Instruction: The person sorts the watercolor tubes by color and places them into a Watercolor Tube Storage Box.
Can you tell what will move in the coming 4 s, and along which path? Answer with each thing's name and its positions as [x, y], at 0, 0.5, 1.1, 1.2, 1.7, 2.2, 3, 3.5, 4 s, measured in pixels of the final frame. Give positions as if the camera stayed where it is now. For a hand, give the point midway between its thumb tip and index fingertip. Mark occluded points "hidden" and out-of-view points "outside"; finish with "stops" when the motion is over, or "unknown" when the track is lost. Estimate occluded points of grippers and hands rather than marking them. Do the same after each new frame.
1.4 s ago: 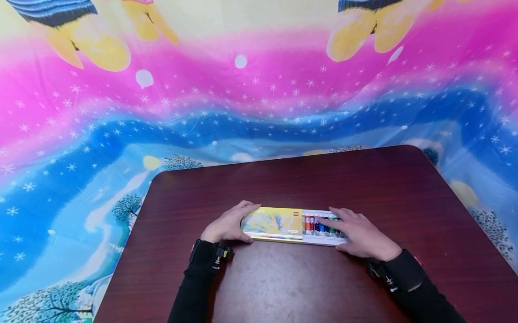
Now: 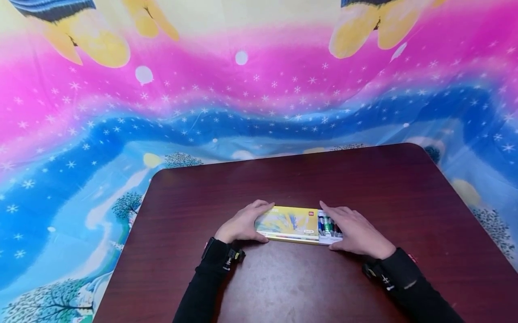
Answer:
yellow watercolor box sleeve: [288, 223] [296, 225] [298, 225] [299, 225] [300, 226] [301, 223] [302, 224] [299, 218] [291, 209]
left hand: [272, 222] [279, 224] [282, 224] [283, 224] [284, 223] [282, 218] [282, 218] [279, 217] [272, 210]
right hand: [326, 227] [323, 225] [332, 225] [330, 225] [327, 226] [325, 227] [323, 228] [321, 218] [311, 207]

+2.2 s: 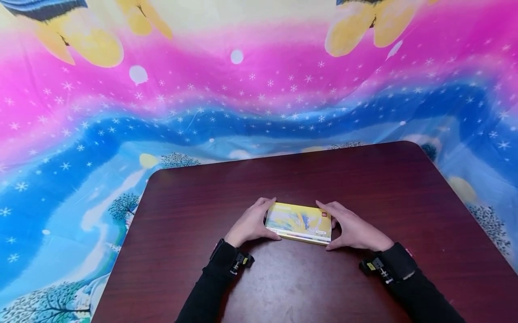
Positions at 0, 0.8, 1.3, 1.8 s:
yellow watercolor box sleeve: [299, 223] [299, 224] [296, 217] [289, 208]
left hand: [280, 218] [280, 218] [277, 216] [270, 210]
right hand: [322, 226] [320, 227] [319, 217] [309, 206]

